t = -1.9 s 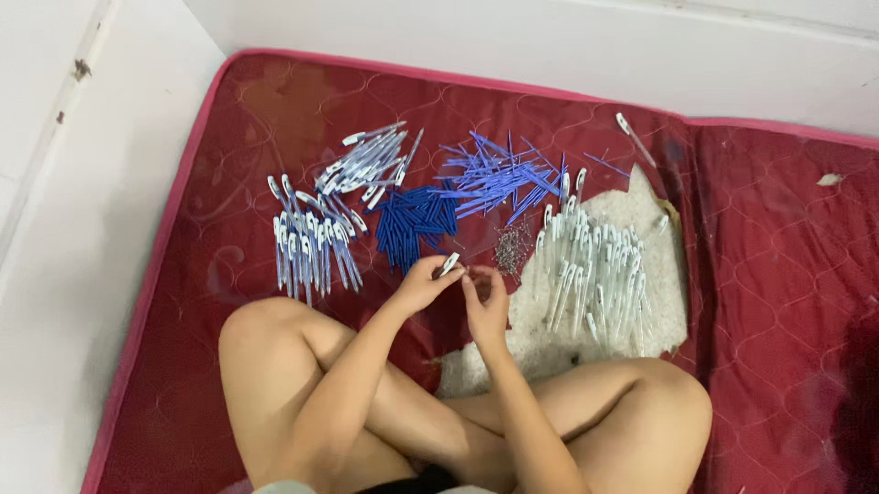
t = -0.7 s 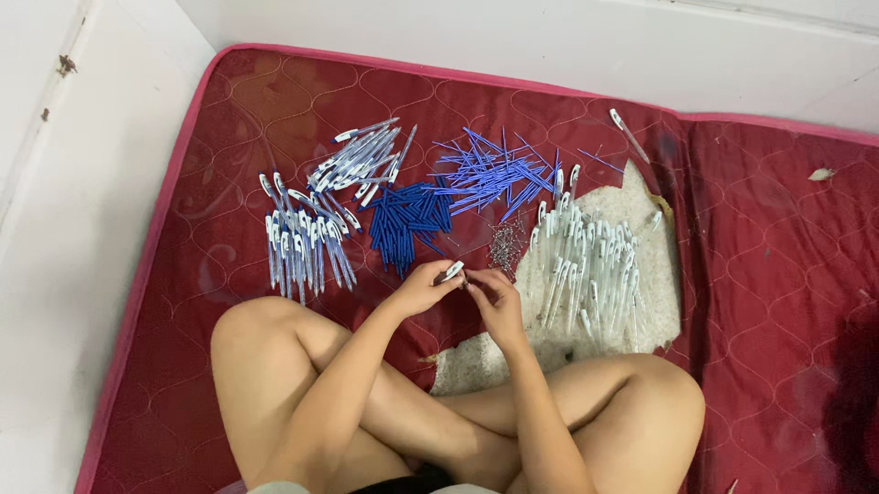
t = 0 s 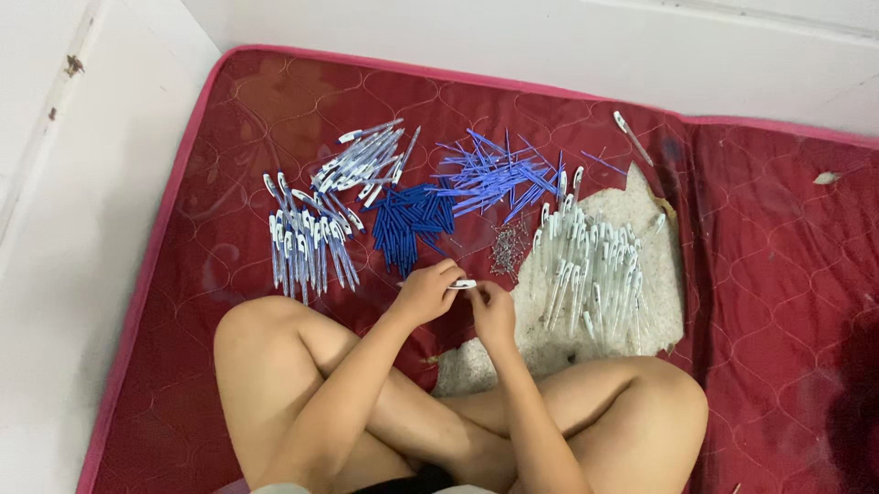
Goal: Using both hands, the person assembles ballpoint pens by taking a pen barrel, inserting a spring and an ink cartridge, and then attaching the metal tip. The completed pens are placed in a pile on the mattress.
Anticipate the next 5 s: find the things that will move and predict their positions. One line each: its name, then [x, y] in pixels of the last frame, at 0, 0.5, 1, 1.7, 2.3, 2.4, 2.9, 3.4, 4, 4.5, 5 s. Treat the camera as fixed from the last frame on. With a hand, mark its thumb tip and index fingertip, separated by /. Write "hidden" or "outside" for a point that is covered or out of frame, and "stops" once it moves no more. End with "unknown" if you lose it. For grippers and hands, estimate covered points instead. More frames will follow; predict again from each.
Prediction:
clear pen barrel with white clip: [450, 285] [450, 275] [447, 274] [453, 276] [453, 276] [452, 278] [453, 281] [454, 283] [438, 266] [435, 259] [441, 264]
thin blue ink cartridge: hidden hidden hidden hidden hidden hidden hidden hidden hidden [495, 197] [485, 240]
left hand: [458, 286]/[464, 281] [459, 278]/[466, 270] [468, 275]/[467, 275] [474, 280]/[472, 278] [472, 278]/[472, 282] [473, 277]/[473, 282] [470, 286]/[464, 281] [472, 287]/[469, 279] [453, 260]/[458, 257] [446, 254]/[453, 249] [454, 260]/[462, 254]
right hand: [468, 288]/[467, 289] [472, 277]/[467, 283] [477, 279]/[475, 279] [478, 282]/[477, 277] [478, 283]/[479, 279] [480, 283]/[480, 279] [490, 279]/[487, 276] [480, 281]/[478, 280] [493, 218]/[488, 208] [500, 200]/[494, 196] [514, 228]/[518, 225]

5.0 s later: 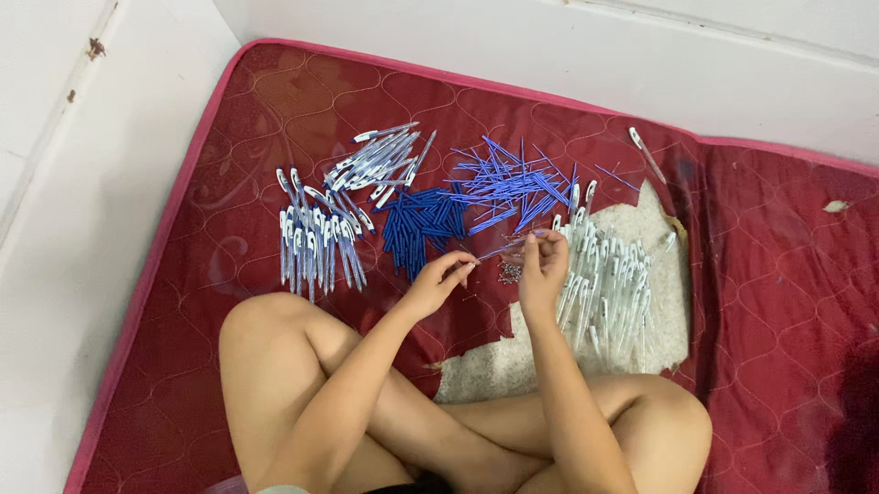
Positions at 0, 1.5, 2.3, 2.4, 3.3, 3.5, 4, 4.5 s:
clear pen barrel with white clip: [456, 269] [453, 269] [424, 253] [434, 258] [447, 277] [446, 275] [449, 276] [463, 283]
thin blue ink cartridge: [503, 248] [477, 256] [448, 237] [457, 243] [477, 266] [477, 262] [473, 265] hidden
dark blue pen plunger: hidden hidden [460, 238] [473, 235] [501, 259] [504, 255] [491, 260] hidden
left hand: [470, 267]/[478, 261] [469, 264]/[476, 261] [441, 240]/[441, 238] [453, 250]/[454, 245] [472, 271]/[477, 266] [470, 271]/[474, 265] [471, 270]/[474, 264] [473, 288]/[476, 280]
right hand: [533, 238]/[537, 235] [487, 247]/[485, 248] [464, 244]/[465, 240] [481, 245]/[478, 238] [518, 252]/[509, 255] [519, 252]/[515, 254] [506, 257]/[510, 252] [496, 279]/[493, 275]

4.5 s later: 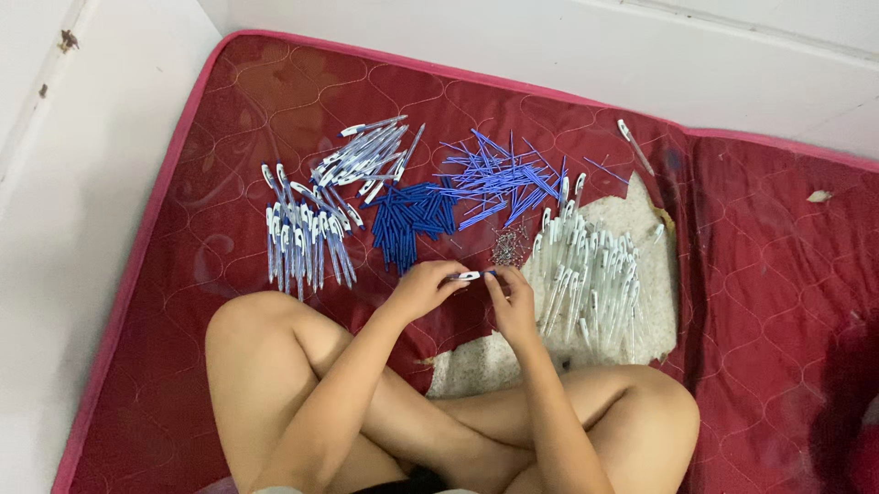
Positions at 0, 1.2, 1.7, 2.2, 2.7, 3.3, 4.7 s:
clear pen barrel with white clip: [453, 279] [259, 264] stops
clear pen barrel with white clip: hidden hidden [566, 293] [557, 305] [410, 293] [444, 306] [432, 298]
left hand: [464, 283]/[466, 275] [350, 250]/[303, 221] [412, 256]/[408, 250] [450, 306]/[443, 287] [423, 280]/[425, 285] [459, 298]/[460, 290] [444, 288]/[452, 283]
right hand: [487, 273]/[484, 270] [532, 290]/[547, 282] [552, 302]/[563, 307] [547, 312]/[555, 314] [458, 308]/[451, 294] [462, 287]/[467, 276] [490, 221]/[489, 217]

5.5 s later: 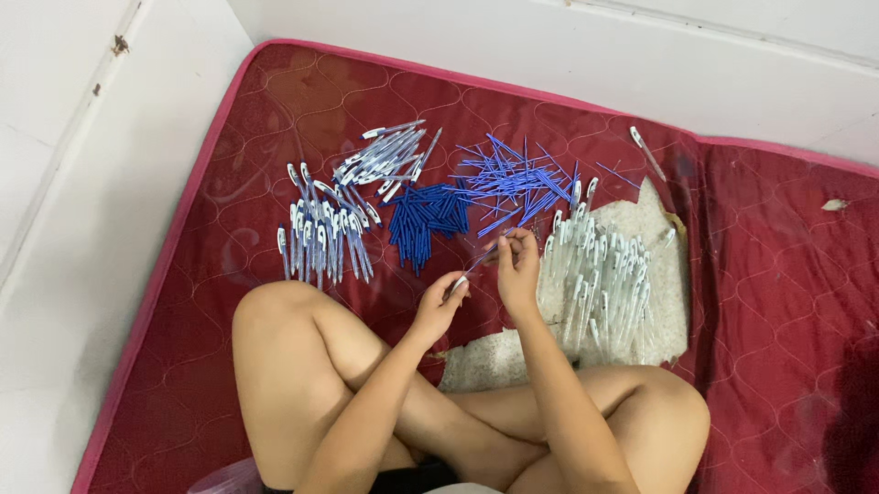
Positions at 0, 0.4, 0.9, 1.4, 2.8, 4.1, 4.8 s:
clear pen barrel with white clip: [452, 290] [451, 287] [424, 279] [430, 281] [442, 288] [468, 301] [470, 309]
thin blue ink cartridge: [482, 258] [478, 261] [431, 256] [440, 259] [458, 271] hidden hidden
dark blue pen plunger: hidden hidden [442, 229] [457, 227] [471, 257] hidden hidden
left hand: [466, 282]/[469, 273] [462, 278]/[467, 270] [430, 265]/[441, 267] [438, 268]/[446, 271] [454, 274]/[461, 275] [480, 306]/[476, 300] [482, 314]/[481, 303]
right hand: [505, 237]/[507, 234] [499, 239]/[501, 236] [446, 243]/[442, 229] [453, 224]/[454, 223] [478, 248]/[474, 247] [489, 291]/[487, 287] [492, 290]/[493, 319]

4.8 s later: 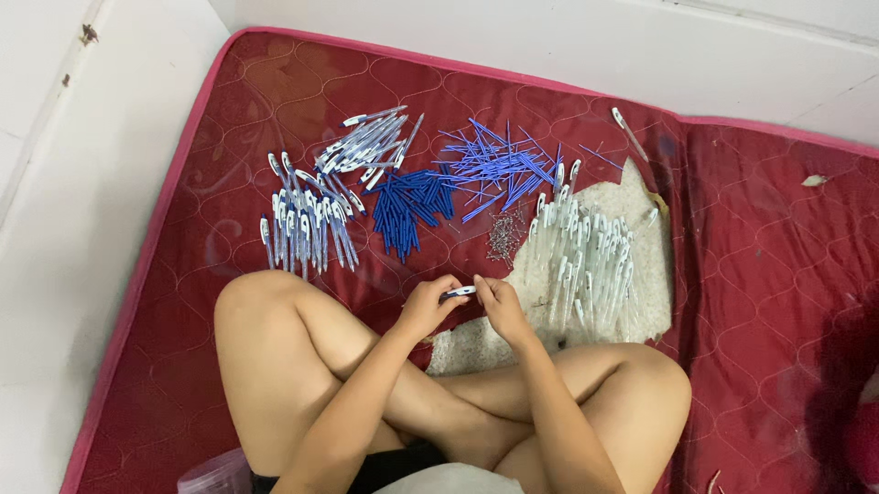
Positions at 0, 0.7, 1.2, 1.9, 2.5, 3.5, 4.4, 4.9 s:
clear pen barrel with white clip: [455, 294] [314, 210] hidden hidden hidden hidden hidden hidden
clear pen barrel with white clip: hidden [567, 277] [569, 290] [407, 259] [430, 257] [426, 257] [428, 258] [406, 254]
thin blue ink cartridge: hidden hidden hidden hidden hidden [477, 194] [443, 229] [412, 233]
left hand: [466, 298]/[465, 288] [327, 216]/[319, 218] [404, 255]/[398, 248] [421, 245]/[414, 249] [437, 256]/[437, 250] [436, 254]/[439, 250] [438, 252]/[442, 248] [412, 241]/[421, 247]
right hand: [476, 275]/[478, 303] [552, 288]/[566, 283] [560, 287]/[565, 291] [443, 232]/[450, 217] [435, 235]/[429, 230] [473, 212]/[467, 207] [438, 228]/[440, 226] [419, 231]/[423, 221]

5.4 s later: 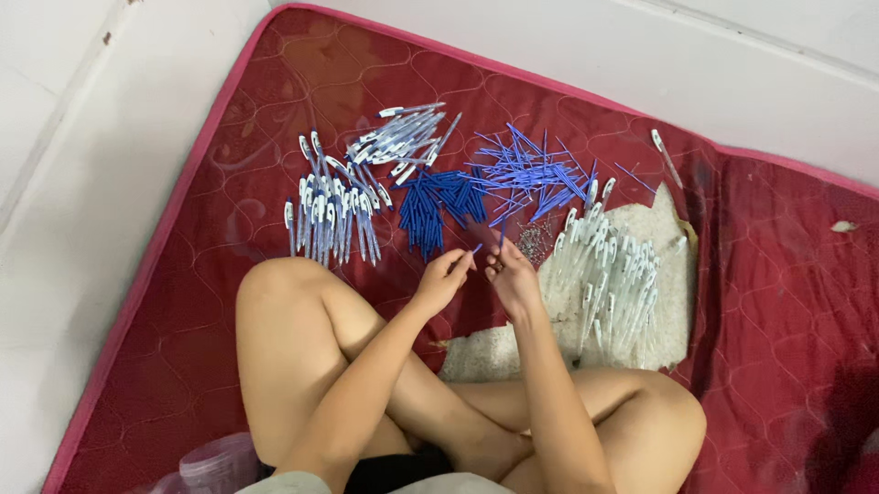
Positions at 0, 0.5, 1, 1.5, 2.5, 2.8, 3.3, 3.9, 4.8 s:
clear pen barrel with white clip: [455, 268] [468, 279] [467, 280] [474, 286] [480, 287] [479, 292] [475, 292] [431, 259] hidden
thin blue ink cartridge: [475, 250] [491, 270] [487, 271] hidden hidden hidden hidden hidden hidden
dark blue pen plunger: [501, 240] [515, 256] [505, 261] [506, 274] hidden hidden hidden hidden hidden
left hand: [469, 255]/[475, 267] [488, 273]/[490, 285] [486, 272]/[489, 284] [495, 290]/[496, 287] [489, 295]/[492, 285] [490, 300]/[493, 288] [488, 301]/[492, 291] [442, 267]/[443, 259] [479, 259]/[471, 248]
right hand: [499, 245]/[493, 233] [510, 263]/[504, 255] [493, 270]/[493, 268] [505, 266]/[501, 277] [504, 283]/[499, 282] [506, 288]/[500, 291] [504, 289]/[499, 303] [521, 289]/[518, 291] [482, 296]/[483, 295]

